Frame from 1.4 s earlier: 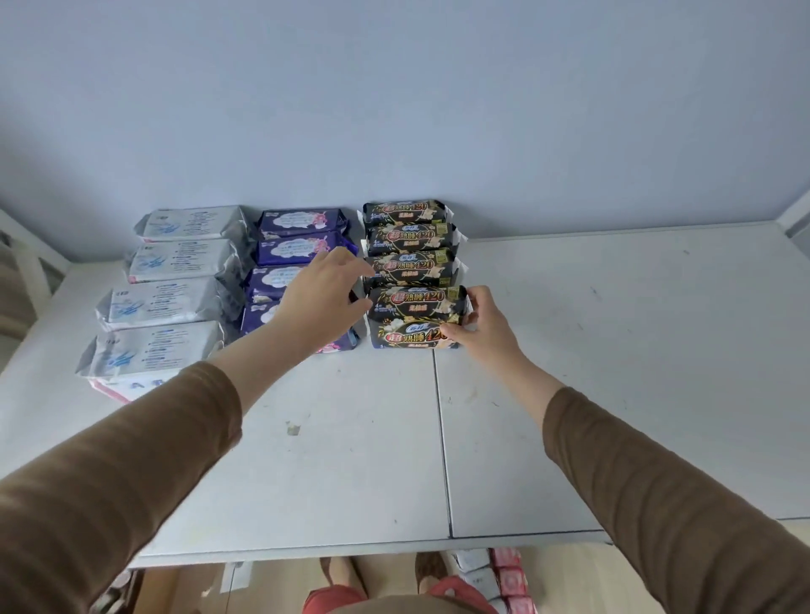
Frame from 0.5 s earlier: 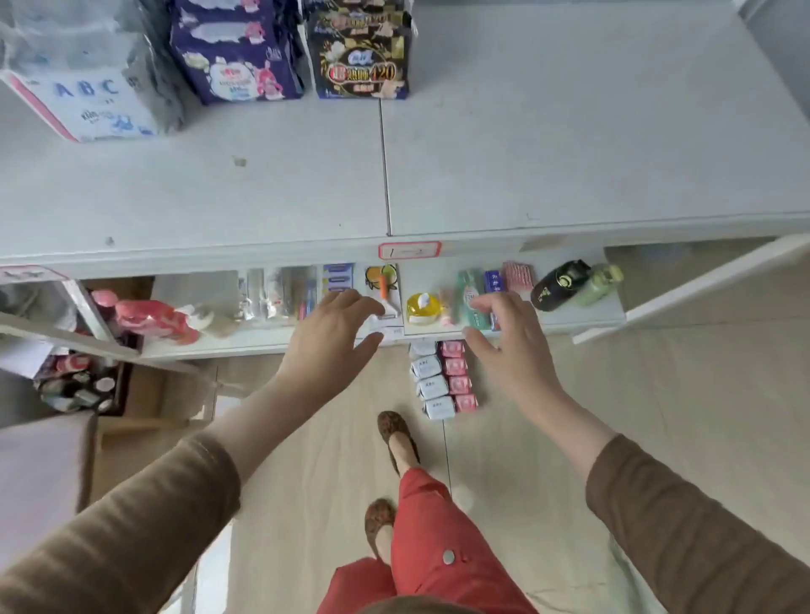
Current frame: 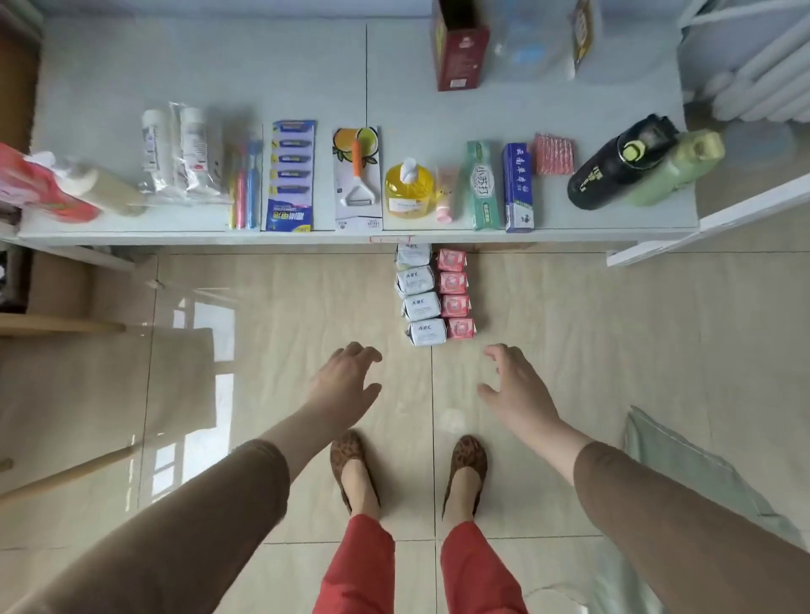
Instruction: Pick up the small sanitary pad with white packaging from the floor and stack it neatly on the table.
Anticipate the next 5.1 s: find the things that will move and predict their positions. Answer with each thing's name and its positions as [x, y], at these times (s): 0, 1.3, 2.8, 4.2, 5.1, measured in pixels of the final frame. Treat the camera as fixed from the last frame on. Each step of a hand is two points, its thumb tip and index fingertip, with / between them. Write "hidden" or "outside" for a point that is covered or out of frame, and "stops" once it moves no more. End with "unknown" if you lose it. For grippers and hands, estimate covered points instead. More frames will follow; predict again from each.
small white ABC pad pack: [421, 306] [407, 339] outside outside outside
small white ABC pad pack: [428, 332] [443, 375] hidden outside outside
left hand: [379, 381]/[380, 355] [402, 356]/[392, 336] unknown
right hand: [481, 384]/[486, 352] [449, 395]/[455, 369] unknown

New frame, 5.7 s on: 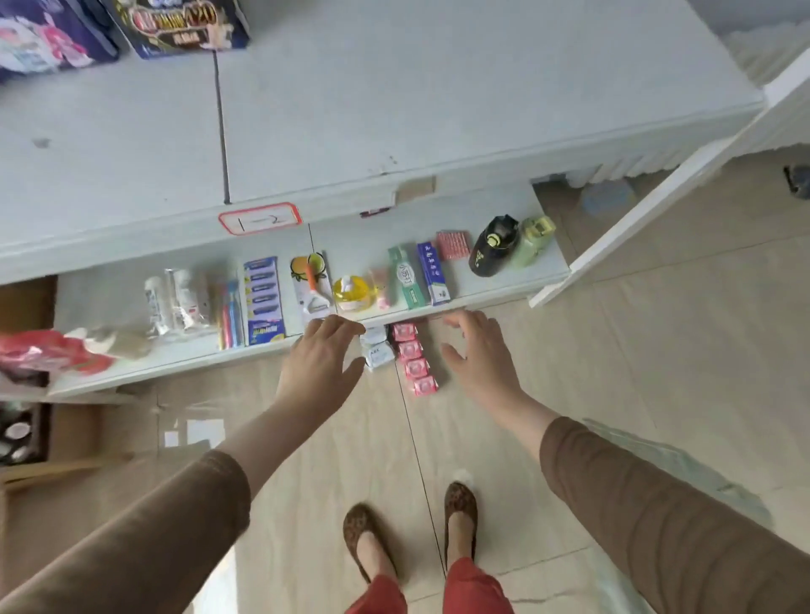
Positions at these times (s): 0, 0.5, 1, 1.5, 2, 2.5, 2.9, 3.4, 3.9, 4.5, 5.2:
small white ABC pad pack: [373, 337] [373, 337] [373, 337] [373, 357] [354, 400] [293, 254] [319, 33] outside outside outside outside
small white ABC pad pack: [378, 356] [378, 356] [378, 356] [380, 389] [407, 398] [427, 242] [442, 16] outside outside outside outside
left hand: [362, 359]/[361, 331] [380, 397]/[374, 377] [363, 353]/[358, 336] [371, 371]/[364, 351] [356, 421]/[344, 390] [304, 300]/[280, 226] [319, 86]/[297, 2] outside outside outside [253, 39]/[242, 2]
right hand: [448, 346]/[447, 325] [426, 392]/[422, 375] [395, 367]/[384, 347] [397, 397]/[388, 379] [413, 420]/[419, 383] [438, 286]/[453, 207] [451, 71]/outside outside outside [323, 6]/outside [334, 42]/outside

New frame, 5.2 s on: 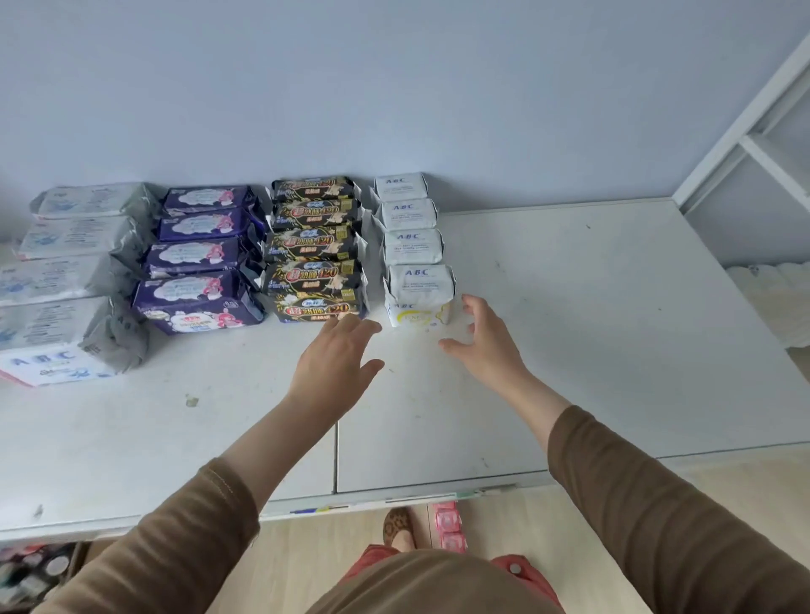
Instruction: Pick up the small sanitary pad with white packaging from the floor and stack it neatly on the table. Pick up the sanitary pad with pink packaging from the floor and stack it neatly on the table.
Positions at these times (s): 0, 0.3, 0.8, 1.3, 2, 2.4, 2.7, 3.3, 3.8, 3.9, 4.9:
pink sanitary pad pack: [452, 543] [452, 543] [452, 543] [452, 543] [452, 543] [453, 540] [454, 566] outside outside [572, 567] [493, 205]
pink sanitary pad pack: [459, 562] [459, 562] [459, 562] [459, 562] [459, 562] [457, 568] [473, 594] outside [644, 574] [632, 526] [548, 255]
left hand: [381, 358]/[377, 324] [413, 428]/[406, 389] outside outside [443, 586]/[441, 557] [445, 563]/[449, 536] [452, 584]/[448, 563] outside/[483, 605] outside/[570, 605] outside/[556, 552] [482, 214]/[475, 195]
right hand: [441, 341]/[465, 300] [484, 425]/[489, 376] outside/[561, 612] outside [481, 597]/[472, 571] [468, 589]/[468, 565] outside/[482, 592] outside outside/[676, 571] [656, 588]/[662, 524] [561, 271]/[561, 252]

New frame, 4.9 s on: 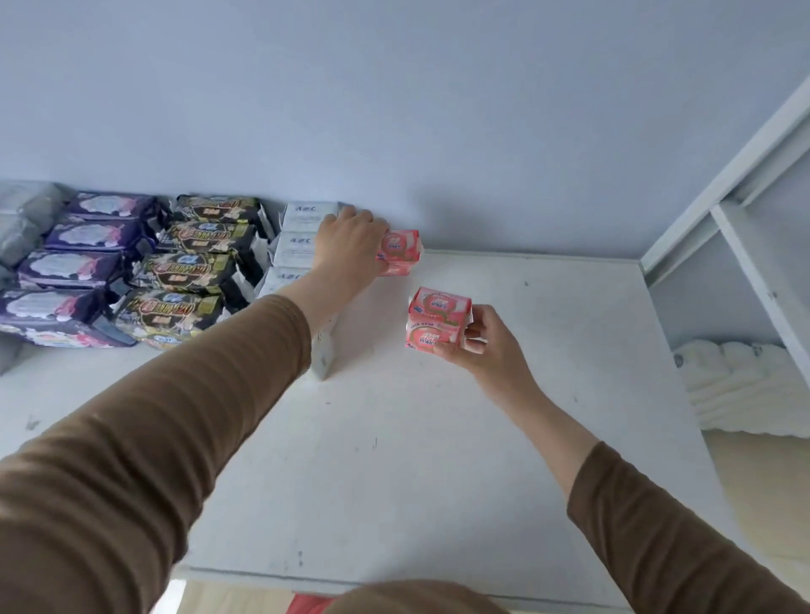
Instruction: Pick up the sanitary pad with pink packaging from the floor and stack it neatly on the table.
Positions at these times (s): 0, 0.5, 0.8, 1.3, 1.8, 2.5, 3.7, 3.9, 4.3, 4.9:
pink sanitary pad pack: [399, 251] [403, 235] [396, 231] stops
pink sanitary pad pack: [438, 320] [424, 290] [400, 278] [399, 262] stops
pink sanitary pad pack: [375, 539] [375, 539] [375, 539] [375, 539] [375, 539] [375, 539] [373, 549] [359, 583] outside outside
pink sanitary pad pack: [374, 562] [374, 562] [374, 562] [374, 562] [374, 562] [374, 562] [375, 576] outside outside outside
left hand: [383, 259]/[380, 236] [383, 246]/[379, 221] [365, 245]/[363, 222] [348, 300]/[346, 275] [281, 487]/[286, 449] outside [367, 555]/[374, 533] [358, 592]/[358, 565] outside outside
right hand: [436, 345]/[453, 319] [424, 314]/[440, 284] [401, 299]/[415, 274] [406, 294]/[428, 264] [359, 488]/[369, 450] outside [375, 586]/[386, 573] outside/[396, 609] outside outside

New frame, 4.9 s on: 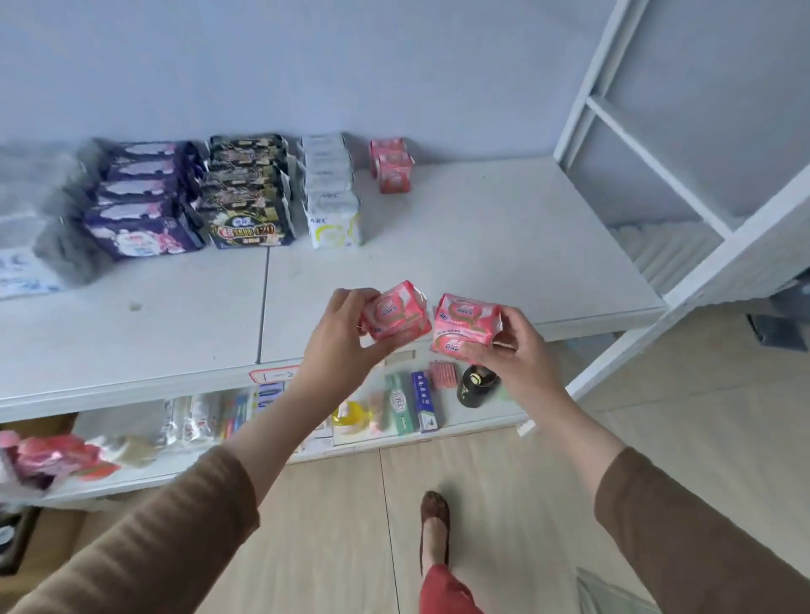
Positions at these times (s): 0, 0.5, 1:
pink sanitary pad pack: [396, 314] [406, 192] [401, 189]
pink sanitary pad pack: [466, 327] [457, 210] [425, 199]
left hand: [406, 342]/[383, 304] [403, 200]/[392, 178] [390, 190]/[390, 166]
right hand: [460, 347]/[478, 313] [452, 225]/[464, 211] [425, 216]/[433, 201]

